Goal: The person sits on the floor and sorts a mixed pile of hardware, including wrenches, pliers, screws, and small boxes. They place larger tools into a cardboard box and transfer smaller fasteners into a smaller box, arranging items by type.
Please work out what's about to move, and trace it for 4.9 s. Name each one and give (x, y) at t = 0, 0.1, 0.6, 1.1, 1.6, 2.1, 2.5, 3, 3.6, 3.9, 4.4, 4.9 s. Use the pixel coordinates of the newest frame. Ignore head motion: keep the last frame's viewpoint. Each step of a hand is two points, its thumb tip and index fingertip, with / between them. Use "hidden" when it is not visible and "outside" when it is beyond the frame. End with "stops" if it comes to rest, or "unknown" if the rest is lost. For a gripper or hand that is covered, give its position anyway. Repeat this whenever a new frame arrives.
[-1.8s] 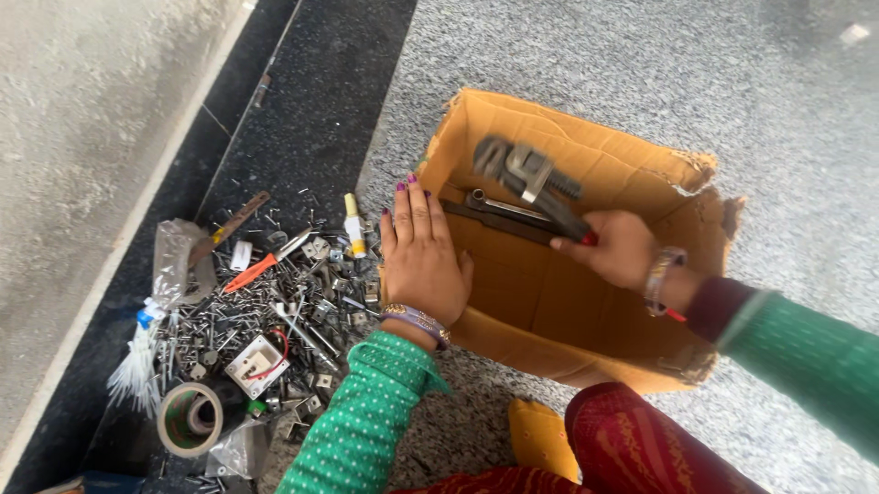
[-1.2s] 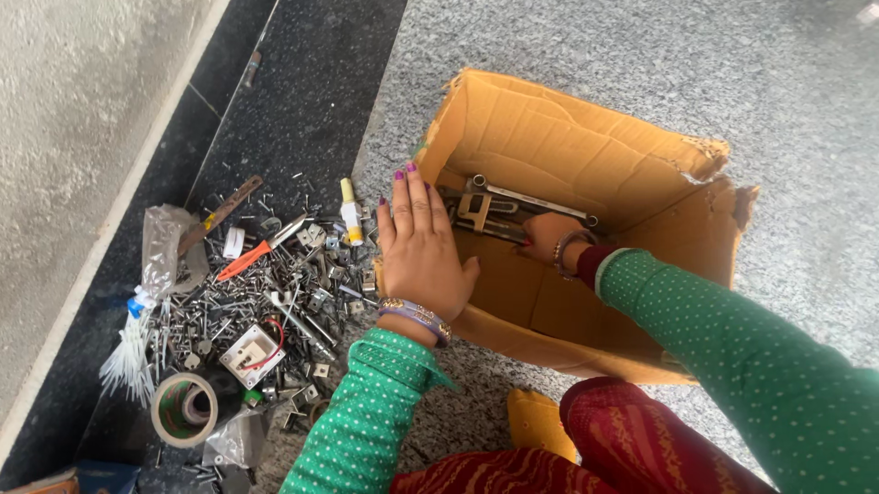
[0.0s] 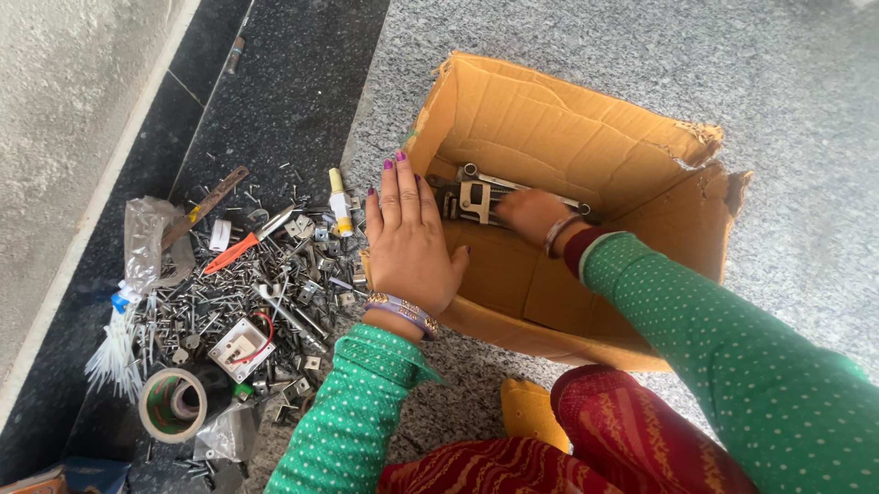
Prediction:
red-handled pipe wrench: (508, 213) (505, 209) (511, 212) (449, 218) stops
nested tape rolls: (177, 403) (177, 403) (177, 403) (177, 403) (177, 403) (177, 403) (154, 418) (91, 434) (89, 448) stops
white switch with red wire: (242, 349) (242, 349) (242, 349) (242, 349) (242, 349) (253, 330) (228, 340) (228, 340) (212, 338) (205, 336) (192, 334) (195, 317)
left hand: (467, 251)/(414, 176) (466, 249)/(414, 175) (463, 252)/(412, 178) (454, 238)/(415, 175) (310, 290)/(274, 264) (263, 345)/(223, 317) (219, 354)/(148, 359) (160, 383)/(119, 381) (240, 331)/(229, 311) (177, 339)/(151, 330) (146, 332)/(166, 316) (149, 319)/(155, 279)
right hand: (515, 221)/(508, 216) (497, 240)/(478, 230) (504, 248)/(474, 230) (456, 162)/(447, 126) (348, 324)/(313, 291) (365, 314)/(342, 288) (365, 314)/(343, 286) (369, 311)/(345, 283) (362, 287)/(343, 258) (361, 286)/(344, 260) (359, 285)/(347, 257) (364, 284)/(351, 257)

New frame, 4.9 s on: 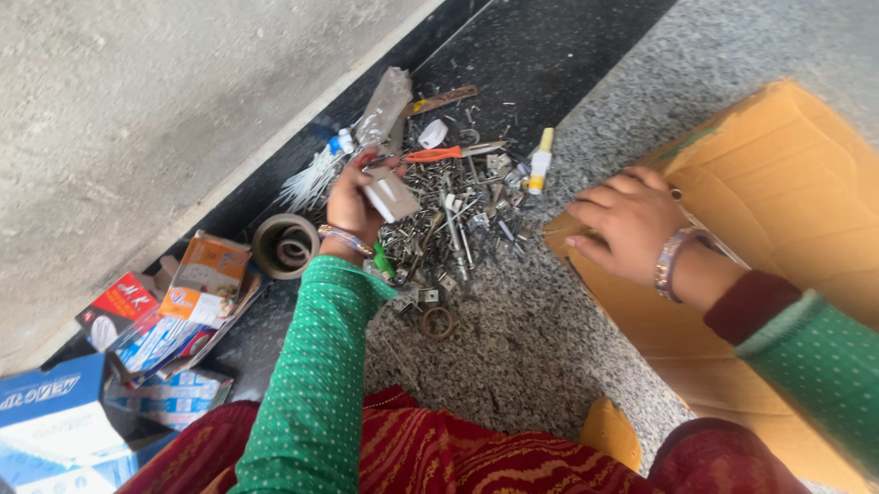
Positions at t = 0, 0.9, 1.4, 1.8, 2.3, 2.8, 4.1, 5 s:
white switch with red wire: (390, 195) (310, 206) (266, 212) stops
rusty flat blade with yellow patch: (441, 100) (441, 100) (441, 100) (441, 100) (441, 100) (446, 106) (804, 230) (721, 241)
left hand: (364, 176)/(376, 149) (300, 192)/(300, 186) (428, 239)/(426, 222) (422, 223)/(414, 213) (429, 164)/(430, 144) (401, 144)/(394, 121) (733, 234)/(777, 193) (521, 172)/(516, 142)
right hand: (574, 241)/(574, 212) (570, 239)/(571, 214) (572, 240)/(573, 214) (571, 240)/(572, 213) (576, 246)/(574, 216) (581, 245)/(577, 212) (799, 244)/(798, 229) (738, 254)/(741, 246)

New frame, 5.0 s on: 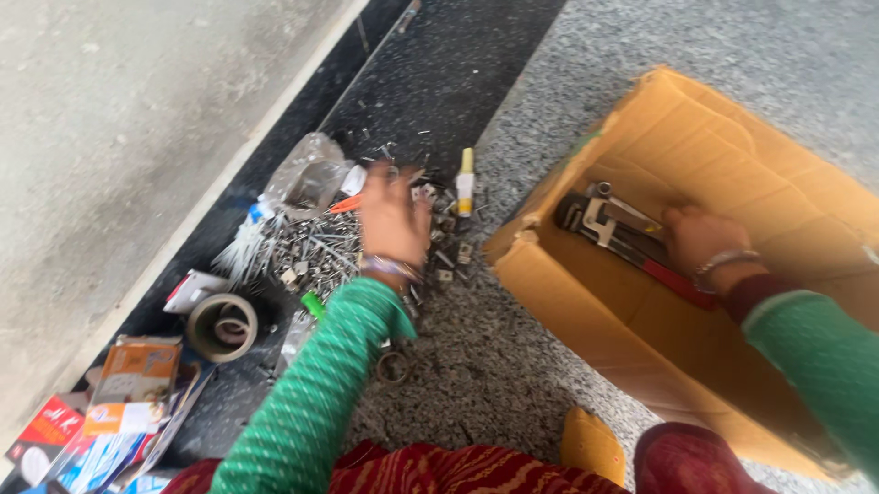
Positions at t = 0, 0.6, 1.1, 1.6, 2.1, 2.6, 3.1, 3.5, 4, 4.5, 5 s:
clear plastic bag of screws: (308, 176) (298, 151) (339, 150) (299, 222) (220, 255) (219, 282) (258, 290) (256, 297) (254, 304) (246, 308) (191, 324)
small red and black box: (49, 431) (49, 431) (49, 431) (49, 431) (49, 431) (49, 431) (49, 431) (49, 431) (32, 410) (9, 436) (9, 436)
orange and white box: (133, 386) (133, 386) (133, 386) (133, 386) (133, 386) (133, 386) (133, 386) (133, 386) (55, 362) outside outside
blue and white patterned box: (103, 461) (103, 461) (103, 461) (103, 461) (103, 461) (103, 461) (92, 415) (67, 422) outside outside outside
left hand: (422, 198)/(411, 169) (284, 188)/(262, 159) (282, 182)/(271, 140) (217, 221)/(231, 201) (9, 417)/outside (82, 464)/(92, 442) (136, 422)/(141, 397) (141, 426)/(139, 388) (118, 418)/(113, 377) (130, 433)/(127, 419) outside
right hand: (667, 232)/(670, 223) (557, 189)/(560, 158) (411, 206)/(420, 172) (320, 230)/(329, 204) (255, 255)/(249, 257) (255, 271)/(251, 275) (299, 276)/(297, 281) (303, 278)/(296, 286) (309, 279)/(303, 290) (305, 277)/(299, 288) (267, 283)/(261, 293)

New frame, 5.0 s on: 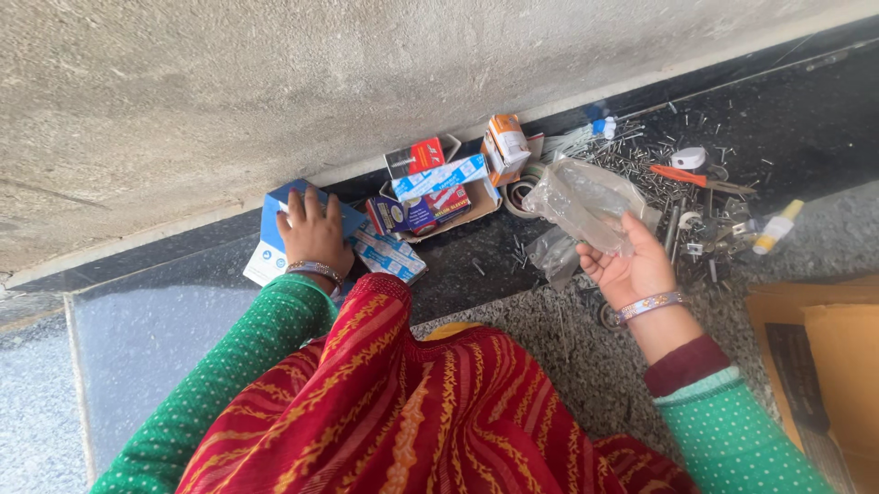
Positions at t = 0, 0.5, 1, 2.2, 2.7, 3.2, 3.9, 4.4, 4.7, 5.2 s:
clear plastic bag of screws: (585, 202) (586, 200) (596, 207) (599, 232) (584, 209) stops
small red and black box: (418, 158) (418, 158) (418, 158) (352, 174) (406, 206) stops
blue and white patterned box: (439, 177) (439, 177) (439, 177) (439, 177) (439, 177) (448, 192) (437, 215) (467, 164) (457, 165) (466, 167)
blue and white patterned box with open flap: (387, 254) (387, 254) (387, 254) (387, 254) (387, 254) (390, 264) (363, 198) (371, 206) (369, 209) (386, 219)
blue Metagrip box: (298, 231) (306, 241) (288, 247) (275, 254) stops
purple and red wall plug box: (419, 210) (419, 210) (419, 210) (419, 210) (419, 210) (419, 210) (419, 210) (419, 210) (419, 210) (444, 243)
shallow brown cardboard tray: (464, 211) (464, 211) (464, 211) (464, 211) (464, 211) (454, 229) (448, 214) stops
left hand: (341, 244)/(328, 190) (301, 223)/(302, 199) (362, 258)/(361, 210) (337, 194)/(325, 166) (396, 264)/(364, 235) (359, 250)/(350, 245) (355, 214)/(357, 210) (371, 248)/(370, 226) (370, 250)/(375, 231) (378, 255)/(400, 234)
right hand: (629, 215)/(602, 216) (634, 209)/(608, 210) (642, 219)/(613, 220) (624, 241)/(619, 243) (550, 246)/(561, 215) (494, 249)/(499, 252) (500, 231)/(467, 194) (508, 222)/(510, 168) (504, 206)/(509, 180) (435, 262)/(442, 216)

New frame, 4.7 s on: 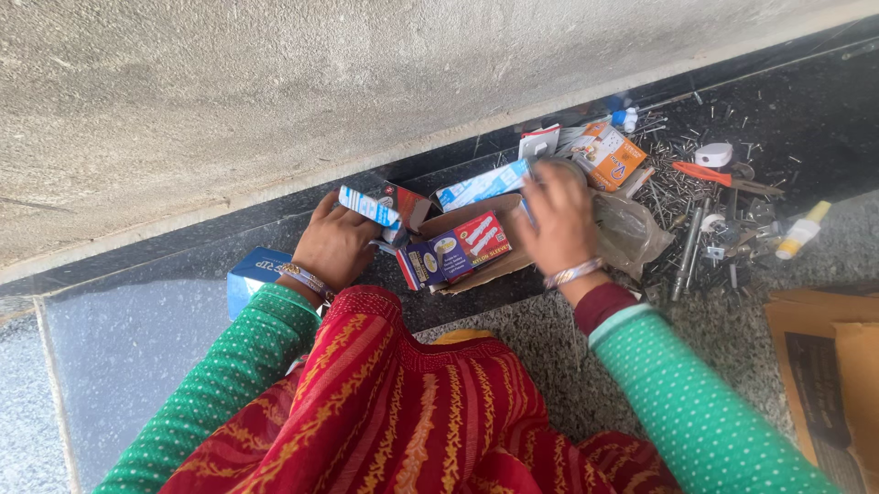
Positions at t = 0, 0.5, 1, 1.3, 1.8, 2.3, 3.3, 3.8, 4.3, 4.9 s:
blue and white patterned box: (485, 185) (500, 196) stops
blue and white patterned box with open flap: (374, 217) (393, 229) (408, 238) (368, 221) (343, 239) (346, 230) stops
blue Metagrip box: (257, 280) (257, 280) (257, 280) (257, 280) (257, 280) (257, 280) (257, 280) (257, 280) (278, 290) (282, 263)
purple and red wall plug box: (453, 250) (457, 255) (490, 238) (456, 265) (454, 235) (456, 269) (486, 178) (440, 196) stops
shallow brown cardboard tray: (481, 261) (481, 261) (481, 261) (481, 261) (481, 261) (481, 261) (497, 266) (482, 274) (479, 257) (460, 260)
left hand: (372, 252)/(378, 231) (381, 257)/(405, 236) (404, 285)/(434, 266) (367, 245)/(396, 208) (321, 222)/(334, 194) (396, 238)/(411, 209) (445, 315)/(457, 300) (438, 316)/(447, 308) (283, 308)/(334, 273) (308, 281)/(263, 204)
right hand: (520, 210)/(527, 182) (443, 268)/(452, 218) (420, 267)/(417, 217) (472, 250)/(467, 224) (476, 261)/(472, 227) (500, 294)/(488, 236) (530, 217)/(542, 167) (532, 260)/(547, 238) (541, 261)/(548, 237) (522, 264)/(540, 236)

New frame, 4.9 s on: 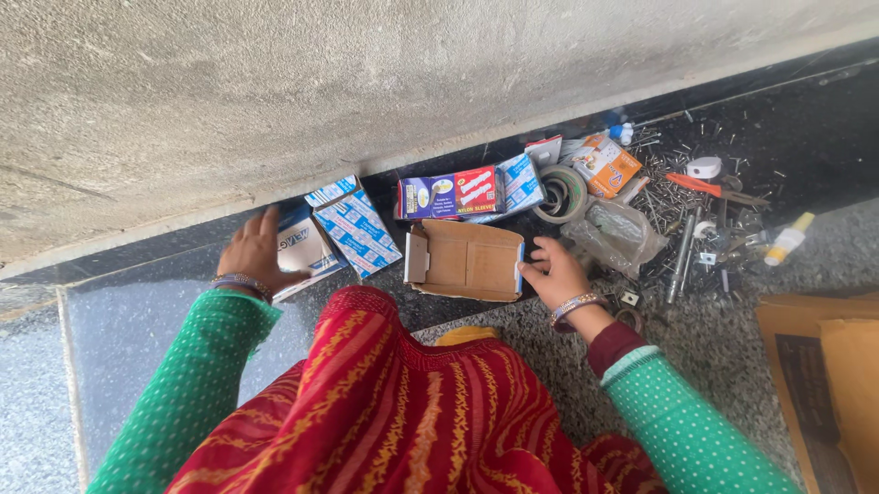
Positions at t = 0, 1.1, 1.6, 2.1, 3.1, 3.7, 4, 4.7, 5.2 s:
clear plastic bag of screws: (615, 235) (615, 235) (615, 235) (615, 235) (709, 247) (642, 276) (617, 276) (604, 278) (614, 284)
blue Metagrip box: (299, 252) (546, 229) (664, 246) (554, 245) (607, 285) (632, 288) (605, 297) (612, 303) (612, 303)
left hand: (312, 278)/(272, 201) (488, 255)/(525, 213) (542, 297)/(543, 257) (498, 242)/(495, 239) (563, 282)/(546, 277) (591, 267)/(617, 222) (551, 289)/(545, 265) (567, 297)/(577, 292) (590, 299)/(593, 282)
right hand: (521, 267)/(538, 240) (546, 241)/(571, 209) (651, 255)/(656, 253) (597, 293)/(608, 263) (717, 293)/(722, 299) (624, 307)/(627, 317) (610, 315)/(611, 305) (598, 309)/(620, 302) (642, 304)/(647, 300)

